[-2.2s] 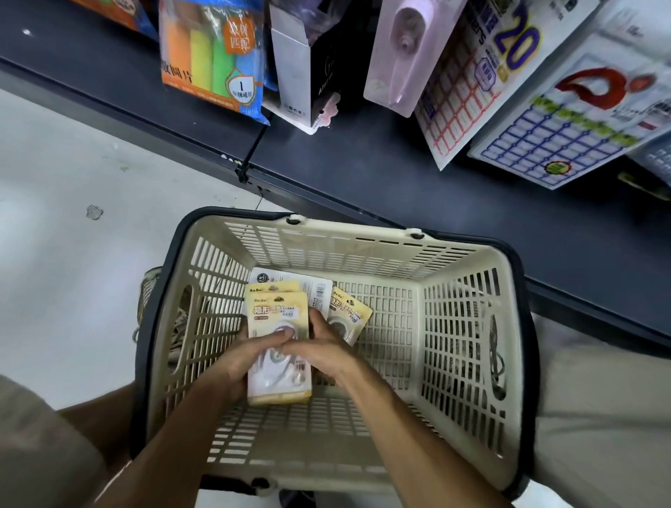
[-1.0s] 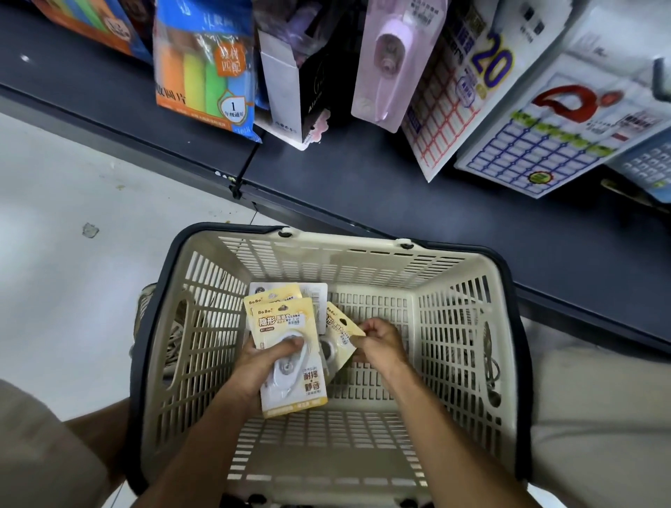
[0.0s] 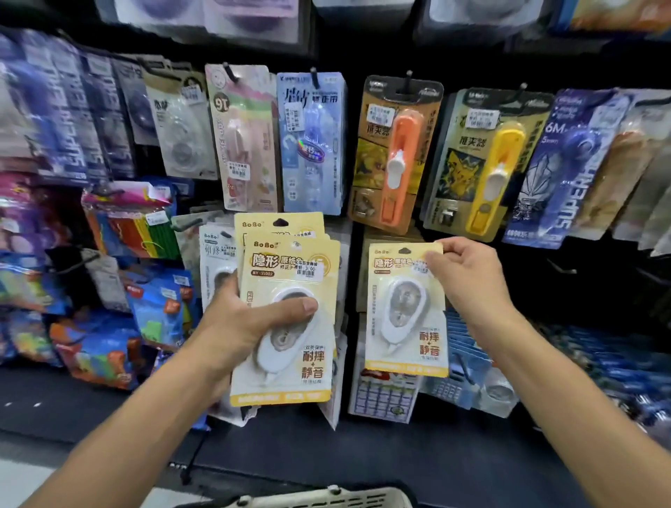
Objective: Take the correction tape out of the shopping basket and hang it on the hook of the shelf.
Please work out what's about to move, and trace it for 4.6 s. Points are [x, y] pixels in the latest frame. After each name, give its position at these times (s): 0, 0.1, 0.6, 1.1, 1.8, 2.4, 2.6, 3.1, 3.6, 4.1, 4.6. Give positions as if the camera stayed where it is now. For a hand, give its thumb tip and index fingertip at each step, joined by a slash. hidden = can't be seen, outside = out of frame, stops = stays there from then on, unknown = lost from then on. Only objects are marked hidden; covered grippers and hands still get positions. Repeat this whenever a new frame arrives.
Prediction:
yellow correction tape pack: [406, 308] [411, 305] [382, 284] hidden hidden hidden hidden hidden hidden hidden hidden
stack of yellow correction tape packs: [285, 314] [287, 312] [315, 315] [300, 312] [335, 354] [345, 364] [332, 355] [313, 333] [323, 332] [298, 289] [335, 313]
yellow correction tape pack: hidden hidden hidden [397, 301] [399, 273] hidden hidden hidden hidden hidden hidden
yellow correction tape pack: hidden hidden hidden hidden hidden [378, 326] [385, 320] [401, 310] [397, 274] hidden hidden
yellow correction tape pack: hidden hidden hidden hidden hidden hidden hidden hidden hidden [399, 308] [408, 260]
left hand: [313, 313]/[280, 272] [318, 310]/[293, 274] [351, 308]/[330, 278] [325, 295]/[311, 275] [377, 359]/[354, 303] [350, 315]/[348, 305] [331, 307]/[332, 301] [306, 291]/[308, 278] [317, 293]/[319, 286] [296, 281]/[298, 273] [328, 300]/[338, 291]
right hand: [427, 251]/[422, 258] [429, 249]/[422, 253] [372, 256]/[373, 260] [401, 298]/[396, 275] [354, 306]/[350, 303] [397, 281]/[388, 294] [402, 274]/[391, 284] [415, 261]/[425, 286] [354, 315]/[363, 317] [427, 280]/[432, 286] [359, 302]/[378, 288]

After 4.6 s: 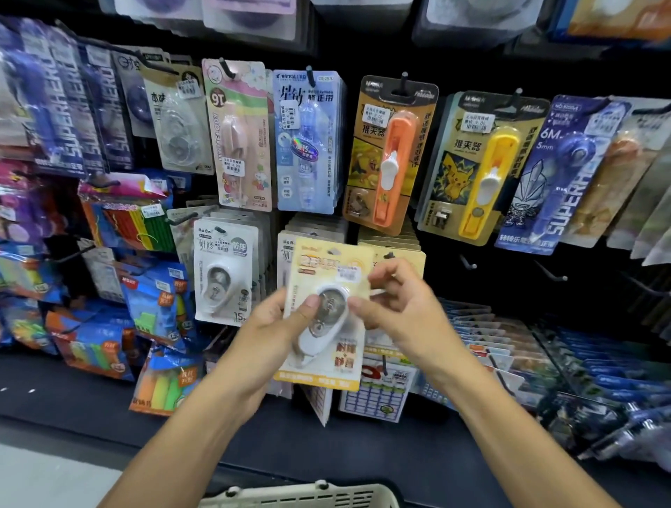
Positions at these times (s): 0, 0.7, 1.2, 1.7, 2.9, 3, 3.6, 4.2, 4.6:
beige shopping basket with black rim: [304, 498] [304, 498] [304, 498] [304, 498] [304, 498] [304, 498] [304, 498] [304, 498] outside
stack of yellow correction tape packs: [325, 312] [384, 310] [370, 280] [380, 282] [380, 282] [380, 282] hidden hidden hidden
yellow correction tape pack with white back: hidden hidden hidden outside outside [297, 494] [391, 304] [381, 303] [381, 303]
left hand: [317, 299]/[328, 290] [306, 302]/[303, 276] [305, 321]/[300, 285] outside/[242, 488] [237, 493]/[251, 478] [263, 445]/[273, 436] [245, 406]/[261, 364] outside outside
right hand: [348, 302]/[367, 289] [386, 299]/[396, 259] [373, 281]/[396, 245] [336, 436]/[336, 427] outside outside [396, 333]/[390, 323] [355, 459]/[360, 452] outside

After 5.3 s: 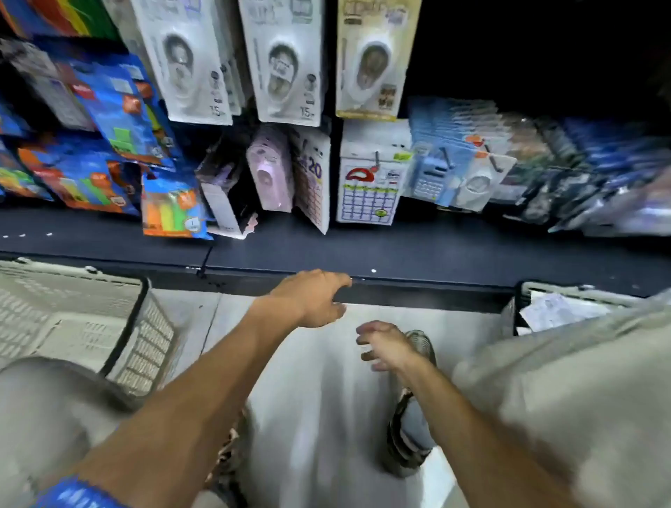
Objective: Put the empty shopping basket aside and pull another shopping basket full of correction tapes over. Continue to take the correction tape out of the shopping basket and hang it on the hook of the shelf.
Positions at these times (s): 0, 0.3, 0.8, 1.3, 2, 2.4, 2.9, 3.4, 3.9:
beige shopping basket full of white packs: [575, 309] [575, 309] outside outside [484, 383] [459, 380] [437, 369] stops
stack of white correction tape packs: hidden hidden outside outside outside outside [486, 409] [477, 395] [517, 352]
left hand: [347, 307]/[355, 283] [385, 350]/[392, 329] [494, 357]/[502, 336] [432, 369]/[436, 358] [359, 338]/[357, 320] [373, 333]/[379, 318] [394, 339]/[399, 319] [388, 344]/[396, 326] [511, 324]/[501, 278]
right hand: [365, 338]/[357, 337] [430, 379]/[423, 366] [551, 415]/[554, 398] [545, 417]/[543, 396] [573, 357]/[576, 351] [570, 374]/[565, 380] [476, 422]/[488, 386] [488, 392]/[479, 379] [546, 293]/[535, 298]

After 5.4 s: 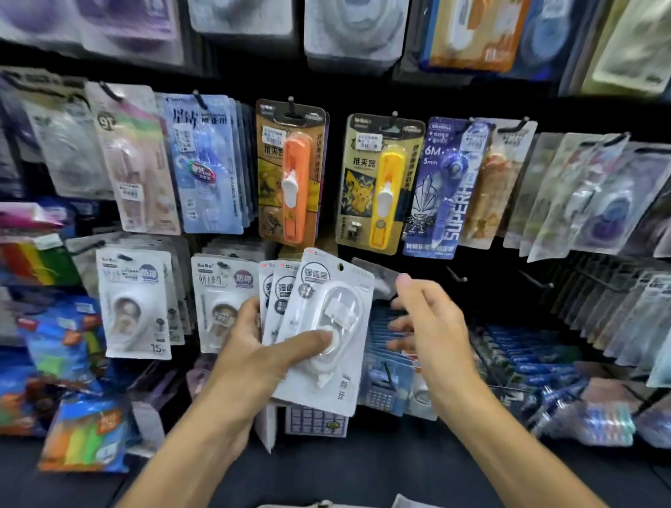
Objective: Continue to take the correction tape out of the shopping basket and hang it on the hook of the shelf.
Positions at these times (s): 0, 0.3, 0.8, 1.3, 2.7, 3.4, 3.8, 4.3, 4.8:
stack of white correction tape packs: [320, 330] [328, 334] [336, 328] [294, 309] [373, 291] stops
white correction tape pack: hidden [391, 313] [381, 268] hidden hidden hidden hidden hidden hidden
stack of white correction tape packs: hidden hidden hidden hidden outside outside outside outside [357, 476]
left hand: [337, 349]/[304, 299] [354, 337]/[333, 303] [363, 327]/[339, 300] [278, 304]/[294, 291] [332, 488]/[338, 417] outside outside outside [352, 503]/[346, 472]
right hand: [386, 284]/[384, 286] [404, 303]/[405, 286] [375, 316]/[383, 293] [392, 306]/[398, 284] outside outside outside outside [346, 501]/[345, 464]

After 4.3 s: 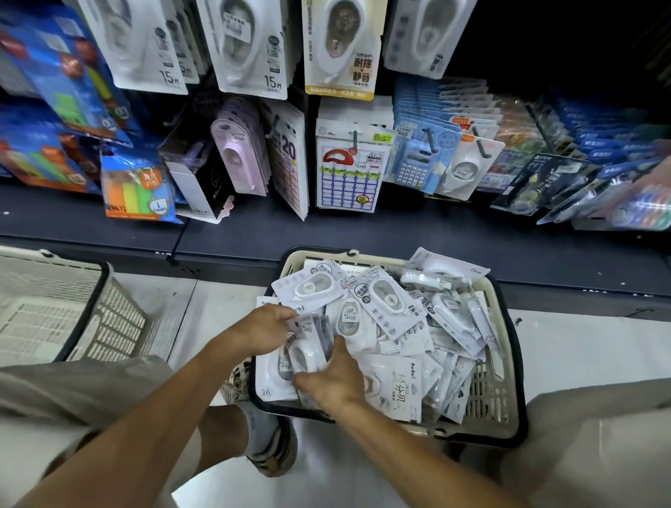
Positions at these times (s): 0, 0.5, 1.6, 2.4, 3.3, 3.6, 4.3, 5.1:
stack of white correction tape packs: [309, 351] [399, 181] [391, 1] outside [449, 26] [435, 20] stops
stack of white correction tape packs: [310, 286] hidden hidden hidden hidden hidden [351, 297] [314, 283]
left hand: [280, 328]/[304, 324] [395, 190]/[386, 186] [438, 9]/outside outside [387, 20]/outside [375, 66]/outside [353, 315]/[364, 288] [298, 295]/[291, 271]
right hand: [288, 380]/[317, 345] [389, 187]/[388, 166] outside/[455, 2] outside [474, 5]/outside [445, 51]/[471, 0] [430, 342]/[428, 311] [407, 316]/[409, 318]

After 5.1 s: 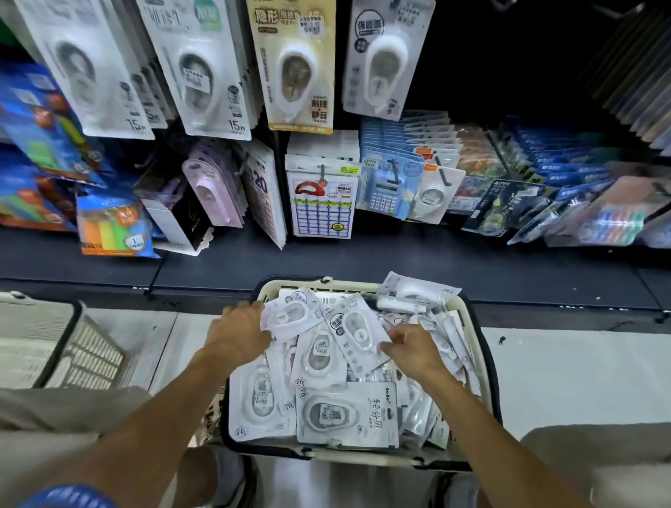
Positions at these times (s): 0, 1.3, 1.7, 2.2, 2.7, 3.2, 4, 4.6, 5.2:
stack of white correction tape packs: [290, 313] [332, 325] [324, 356] [337, 375] [338, 379] [339, 376] [335, 369] [331, 351] [333, 348]
white correction tape pack: hidden [423, 331] [363, 336] [345, 381] [359, 424] [360, 428] hidden hidden hidden
white correction tape pack: hidden hidden hidden hidden hidden hidden [391, 339] [399, 304] [335, 341]
left hand: [272, 327]/[266, 303] [340, 338]/[336, 320] [341, 364]/[333, 332] [340, 362]/[347, 355] [355, 388]/[348, 343] [346, 379]/[345, 344] [352, 368]/[340, 342] [352, 338]/[331, 322] [354, 348]/[337, 332]
right hand: [383, 343]/[385, 345] [432, 367]/[436, 330] [401, 366]/[381, 318] [379, 387]/[362, 357] [407, 365]/[403, 368] [396, 424]/[414, 428] [398, 335]/[409, 325] [414, 326]/[405, 320] [419, 336]/[434, 311]

